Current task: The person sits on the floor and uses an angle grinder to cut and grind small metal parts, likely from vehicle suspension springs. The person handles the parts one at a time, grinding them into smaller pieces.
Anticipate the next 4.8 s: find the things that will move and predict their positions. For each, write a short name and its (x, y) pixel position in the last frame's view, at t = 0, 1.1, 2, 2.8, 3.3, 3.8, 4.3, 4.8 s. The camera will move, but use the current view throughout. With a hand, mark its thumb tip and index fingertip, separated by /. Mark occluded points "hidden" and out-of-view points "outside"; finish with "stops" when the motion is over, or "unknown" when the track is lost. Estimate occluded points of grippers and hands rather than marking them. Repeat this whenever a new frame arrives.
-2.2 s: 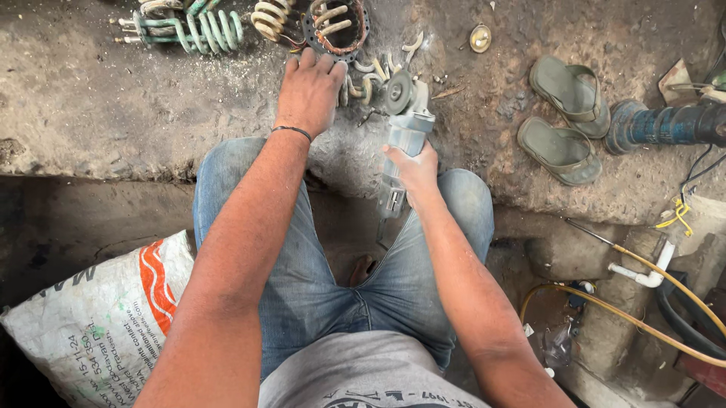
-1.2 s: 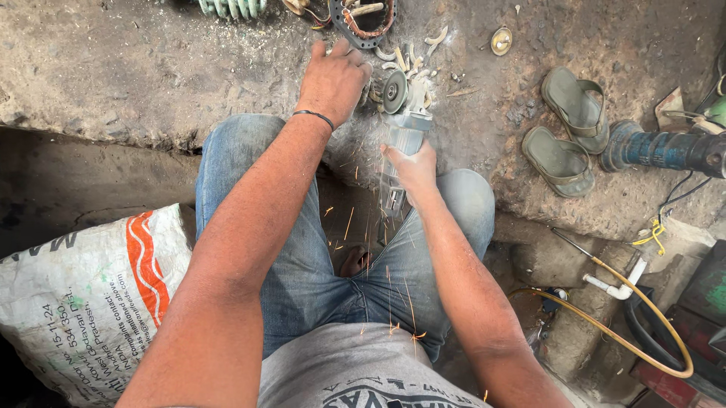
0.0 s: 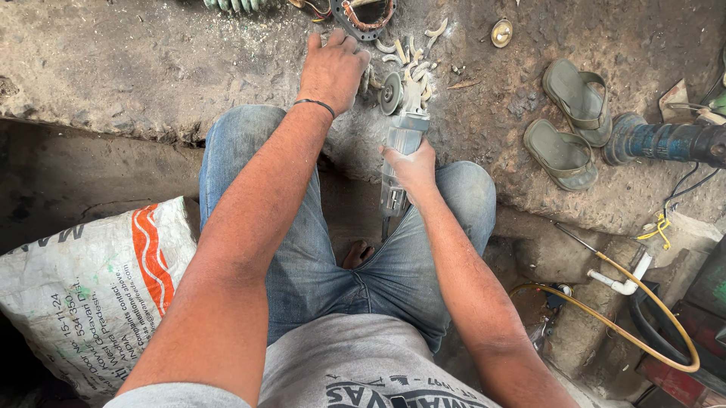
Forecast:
grey angle grinder: (404, 136) (416, 127) (412, 126) (410, 130) stops
left hand: (343, 77)/(356, 67) (357, 73)/(361, 52) (353, 70)/(361, 59) (350, 67)/(360, 52) (356, 78)/(361, 51) (352, 78)/(360, 49) (349, 66)/(358, 55) (350, 70)/(359, 55)
right hand: (382, 148)/(395, 142) (397, 138)/(407, 128) (392, 137)/(404, 129) (390, 141)/(399, 134) stops

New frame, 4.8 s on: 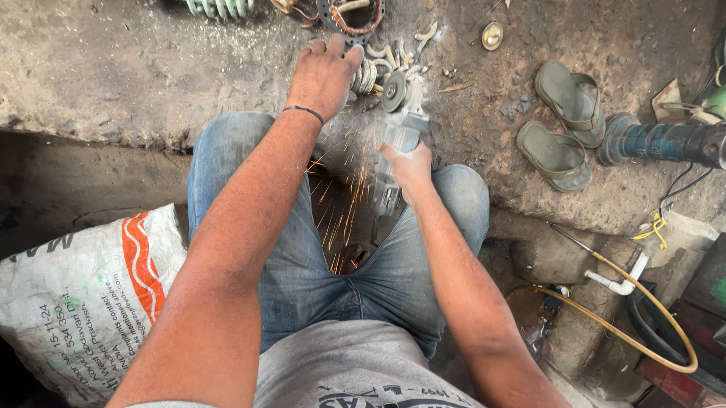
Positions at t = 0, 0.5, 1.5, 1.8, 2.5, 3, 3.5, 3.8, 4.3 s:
left hand: (341, 74)/(350, 58) (343, 83)/(348, 60) (342, 82)/(347, 52) (361, 96)/(345, 55) (362, 100)/(348, 48) (361, 101)/(350, 45) (352, 93)/(349, 46) (347, 101)/(346, 45) (354, 91)/(355, 41)
right hand: (381, 147)/(390, 140) (379, 145)/(387, 140) (382, 144)/(390, 139) (389, 139)/(399, 133) (383, 139)/(396, 133) (383, 141)/(394, 134) (380, 144)/(390, 138) (384, 146)/(394, 142) (388, 142)/(405, 130)

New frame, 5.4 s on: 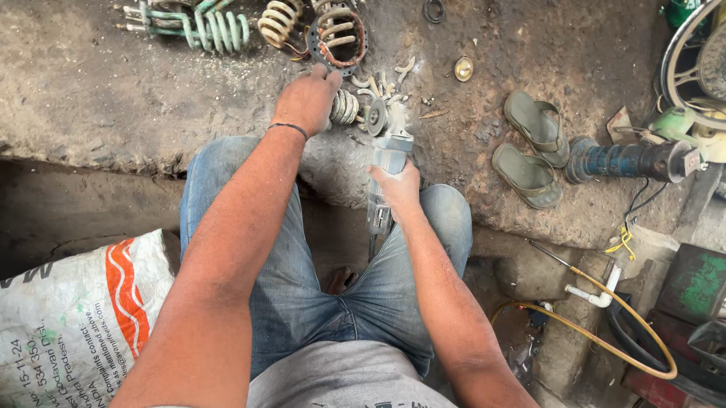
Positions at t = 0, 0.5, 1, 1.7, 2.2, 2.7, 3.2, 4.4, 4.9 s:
grey angle grinder: (389, 159) (387, 160) (386, 162) (414, 149) (441, 145) (448, 146) (447, 148) (456, 165) (452, 161)
whitish coiled metal element: (344, 107) (344, 106) (343, 105) (311, 102) (344, 102) (288, 119) (335, 106) (304, 96) (304, 96)
round greenish metal cap: hidden hidden hidden (342, 108) (390, 86) (442, 63) stops
left hand: (320, 113)/(332, 87) (319, 107)/(333, 90) (321, 116)/(330, 86) (325, 98)/(297, 78) (347, 119)/(359, 98) (303, 127)/(303, 89) (363, 125)/(344, 104) (384, 140)/(381, 137) (389, 116)/(389, 100)
right hand: (370, 168)/(380, 160) (369, 170)/(380, 162) (368, 172)/(379, 164) (399, 151)/(402, 146) (432, 143)/(432, 138) (437, 140)/(435, 138) (440, 140)/(438, 138) (455, 161)/(450, 156) (448, 159)/(441, 154)

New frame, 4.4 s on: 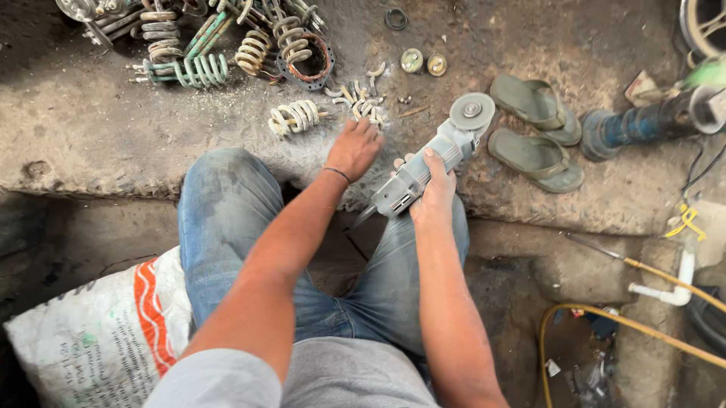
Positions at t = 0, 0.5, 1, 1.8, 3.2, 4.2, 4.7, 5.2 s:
grey angle grinder: (434, 156) (434, 154) (429, 157) (364, 183) (366, 183) (422, 160) (421, 162) (424, 156)
whitish coiled metal element: (295, 118) (295, 118) (312, 120) (323, 133) (322, 135) (337, 78) (338, 127) (299, 130)
left hand: (373, 147)/(372, 145) (371, 124)/(368, 109) (312, 141)/(304, 108) (308, 146)/(317, 122) (312, 142)/(320, 120) (359, 96)/(343, 70) (344, 96)/(342, 115) (315, 137)/(305, 130)
right hand: (429, 151)/(429, 150) (426, 152)/(423, 150) (422, 152)/(421, 151) (349, 194)/(358, 180) (350, 195)/(361, 180) (407, 163)/(410, 161) (408, 160)/(409, 158) (412, 155)/(411, 154)

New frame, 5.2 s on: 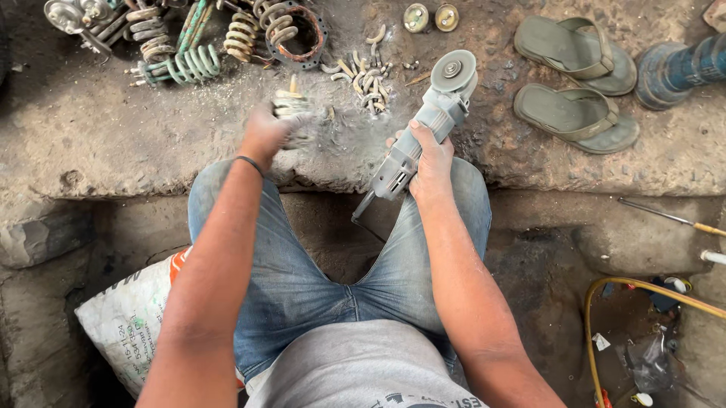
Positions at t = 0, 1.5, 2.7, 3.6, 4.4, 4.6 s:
grey angle grinder: (430, 124) (384, 144) (371, 152) (374, 151) (390, 138) (382, 145)
whitish coiled metal element: (292, 111) (323, 107) (323, 108) (323, 105) (319, 102) (330, 119)
left hand: (309, 116)/(300, 109) (330, 132)/(316, 95) (314, 120)/(314, 93) (322, 128)/(313, 92) (328, 122)/(313, 87) (315, 132)/(325, 98)
right hand: (414, 125)/(416, 122) (369, 158)/(379, 147) (358, 171)/(371, 148) (360, 169)/(374, 150) (373, 154)/(386, 142) (367, 161)/(382, 145)

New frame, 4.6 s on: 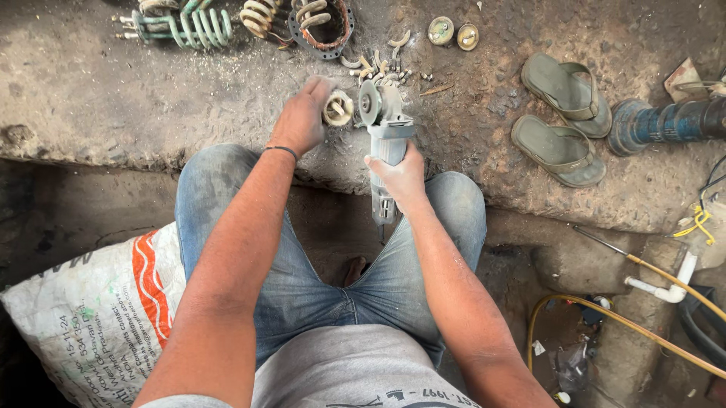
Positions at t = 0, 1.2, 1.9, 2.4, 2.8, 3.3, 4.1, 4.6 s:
whitish coiled metal element: (337, 108) (342, 100) (338, 98) (347, 106) (341, 98) (342, 103) (341, 92) (346, 100)
left hand: (318, 117)/(336, 85) (319, 106)/(327, 89) (331, 110)/(332, 80) (333, 122)/(336, 85) (327, 112)/(335, 85) (321, 106)/(336, 83) (338, 118)/(320, 86) (347, 127)/(338, 75)

